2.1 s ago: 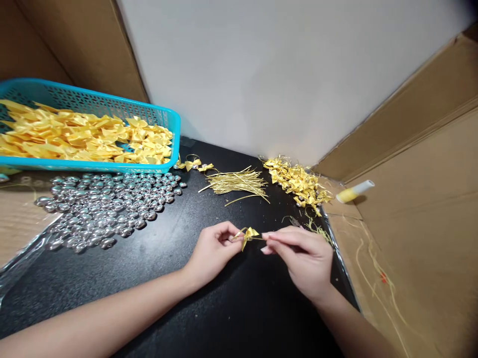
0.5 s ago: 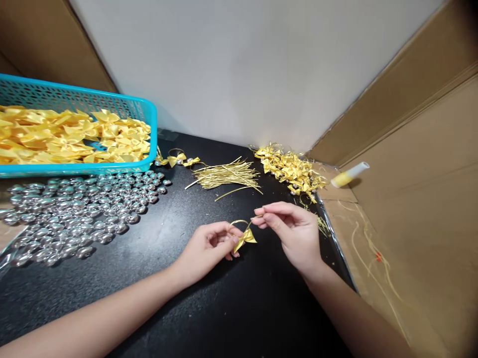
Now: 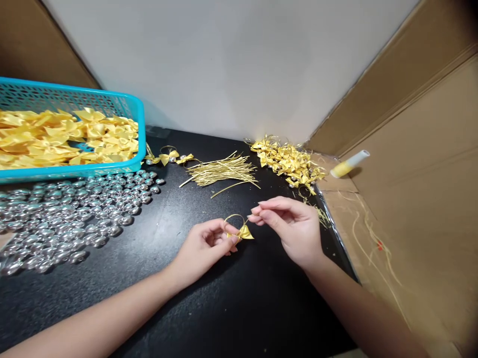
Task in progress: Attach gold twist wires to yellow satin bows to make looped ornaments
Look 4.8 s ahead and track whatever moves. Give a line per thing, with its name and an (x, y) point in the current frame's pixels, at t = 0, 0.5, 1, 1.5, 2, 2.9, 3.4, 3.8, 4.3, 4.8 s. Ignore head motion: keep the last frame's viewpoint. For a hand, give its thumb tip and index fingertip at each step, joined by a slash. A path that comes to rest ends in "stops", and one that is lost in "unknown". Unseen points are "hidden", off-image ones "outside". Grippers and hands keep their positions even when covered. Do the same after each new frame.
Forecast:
gold twist wire: (241, 219) (240, 218) (241, 222) (247, 223) (232, 229) (249, 233) (252, 226) (226, 237) (226, 233) (226, 232)
left hand: (241, 239)/(238, 239) (235, 234)/(232, 237) (235, 231)/(233, 241) (236, 230)/(236, 236) (240, 234)/(235, 233) (234, 236)/(230, 234) (238, 233)/(232, 233) (239, 234)/(232, 235) (237, 232)/(236, 232) (240, 235)/(232, 232)
right hand: (259, 214)/(259, 208) (259, 220)/(259, 213) (260, 217)/(259, 210) (258, 220)/(257, 214) (257, 226)/(253, 224) (263, 230)/(261, 232) (253, 213)/(262, 229) (242, 223)/(265, 223) (240, 224)/(264, 216) (238, 226)/(264, 221)

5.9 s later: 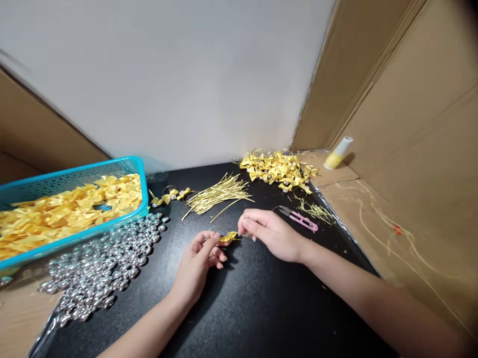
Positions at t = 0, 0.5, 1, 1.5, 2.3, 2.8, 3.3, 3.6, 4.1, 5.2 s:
yellow satin bow: (229, 239) (232, 243) (227, 216) (224, 218) (222, 222) (225, 226) (223, 225) (224, 223) (225, 227) (228, 227)
gold twist wire: (240, 236) (221, 218) hidden hidden hidden (229, 214) (226, 214) (228, 214) stops
left hand: (222, 234)/(216, 238) (231, 229)/(232, 241) (228, 204)/(230, 199) (221, 208)/(224, 216) (220, 208)/(220, 214) (230, 216)/(227, 219) (228, 215)/(224, 218) (227, 216)/(224, 219) (229, 219)/(226, 218) (228, 220)/(229, 224)
right hand: (242, 221)/(243, 237) (223, 210)/(216, 211) (231, 202)/(223, 204) (227, 208)/(221, 207) (228, 212)/(233, 215) (233, 212)/(237, 214) (228, 219)/(229, 212) (230, 213)/(231, 212) (233, 209)/(232, 211) (233, 212)/(233, 208)

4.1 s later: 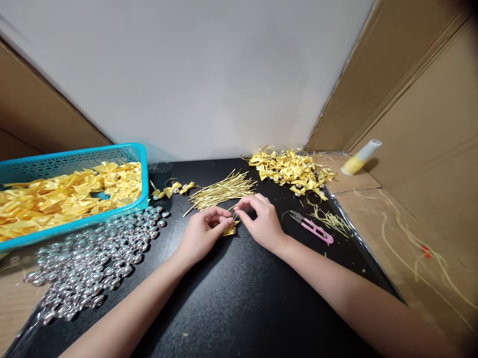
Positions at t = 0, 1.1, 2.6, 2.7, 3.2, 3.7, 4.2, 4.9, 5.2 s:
yellow satin bow: (230, 229) (232, 229) (232, 223) (233, 222) (234, 220) (233, 218) (236, 217) stops
gold twist wire: (235, 216) (236, 217) hidden hidden (232, 210) (232, 206) stops
right hand: (239, 210)/(238, 212) (239, 213)/(240, 208) (233, 214)/(232, 217) (234, 212)/(233, 215) (236, 209)/(236, 212) (240, 204)/(240, 207) (237, 206)/(238, 209) (242, 201)/(242, 205) (242, 200)/(242, 204)

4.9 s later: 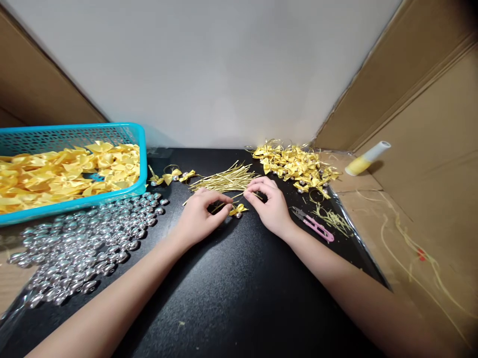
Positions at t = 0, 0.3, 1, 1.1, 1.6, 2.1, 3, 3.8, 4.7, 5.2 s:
yellow satin bow: (238, 211) (239, 210) (241, 215) (242, 215) (241, 216) (243, 215) (244, 216) (248, 227) (250, 232) (250, 232)
gold twist wire: (237, 197) (236, 197) (239, 197) (239, 198) (237, 202) (238, 202) (238, 201) (244, 209) (248, 203) (250, 203)
left hand: (229, 206)/(232, 205) (235, 208)/(235, 210) (238, 210)/(236, 216) (239, 211)/(237, 216) (237, 209)/(238, 212) (239, 209)/(236, 207) (240, 209)/(233, 201) (244, 219)/(236, 214) (246, 224)/(234, 220) (246, 223)/(233, 220)
right hand: (245, 193)/(245, 197) (245, 193)/(245, 197) (247, 190)/(247, 194) (246, 190)/(247, 195) (243, 191)/(247, 195) (243, 190)/(248, 194) (245, 188)/(249, 193) (239, 195)/(243, 192) (252, 181)/(253, 181) (254, 180)/(255, 178)

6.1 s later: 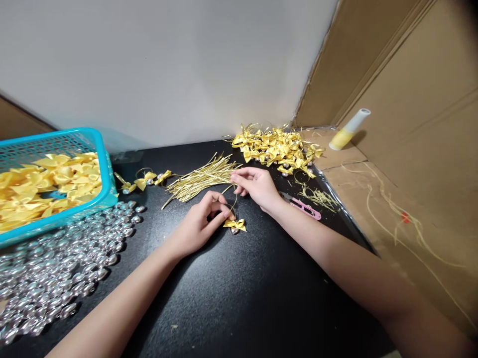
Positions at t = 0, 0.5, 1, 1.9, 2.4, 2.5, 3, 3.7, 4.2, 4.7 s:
yellow satin bow: (235, 225) (235, 225) (237, 226) (229, 222) (203, 212) (205, 214) (218, 223) (203, 207) (218, 219) (211, 216)
gold twist wire: (235, 201) (236, 200) (229, 199) (224, 193) (217, 196) (218, 193) (218, 195) (212, 198) hidden hidden
left hand: (228, 212)/(225, 207) (228, 214)/(226, 204) (232, 220)/(228, 209) (226, 214)/(224, 210) (204, 197)/(197, 188) (210, 202)/(203, 192) (223, 212)/(222, 217) (209, 198)/(208, 187) (223, 212)/(226, 206) (217, 205)/(221, 208)
right hand: (229, 176)/(229, 175) (230, 173)/(233, 175) (226, 172)/(227, 173) (229, 172)/(232, 171) (228, 189)/(232, 188) (232, 181)/(236, 179) (226, 174)/(231, 173) (214, 203)/(217, 202) (213, 208)/(210, 210) (221, 200)/(218, 201)

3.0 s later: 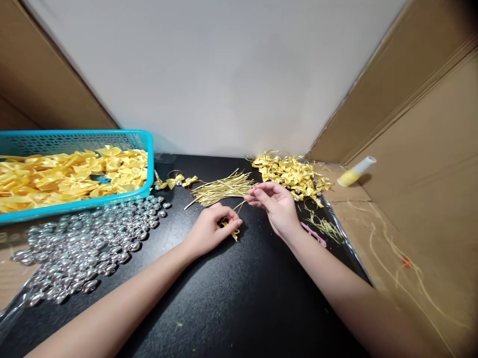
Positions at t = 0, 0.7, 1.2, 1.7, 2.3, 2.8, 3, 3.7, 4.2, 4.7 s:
yellow satin bow: (233, 232) (223, 214) (235, 228) (229, 224) (231, 210) (232, 223) (228, 230) (234, 225) (220, 226) (222, 213)
gold twist wire: (240, 206) (233, 207) hidden hidden (237, 205) (238, 229) (234, 221) (237, 223) (232, 216) hidden
left hand: (240, 222)/(237, 226) (230, 207)/(229, 197) (240, 222)/(242, 217) (236, 214)/(238, 218) (230, 204)/(231, 210) (235, 213)/(231, 221) (235, 215)/(228, 224) (238, 217)/(232, 224) (237, 230)/(228, 233) (225, 207)/(229, 202)
right hand: (255, 189)/(256, 189) (237, 212)/(237, 212) (234, 216)/(231, 218) (239, 211)/(237, 211) (241, 213)/(239, 218) (238, 211)/(239, 216) (240, 211)/(239, 216) (242, 216)/(247, 223) (233, 213)/(237, 217) (231, 212)/(231, 217)

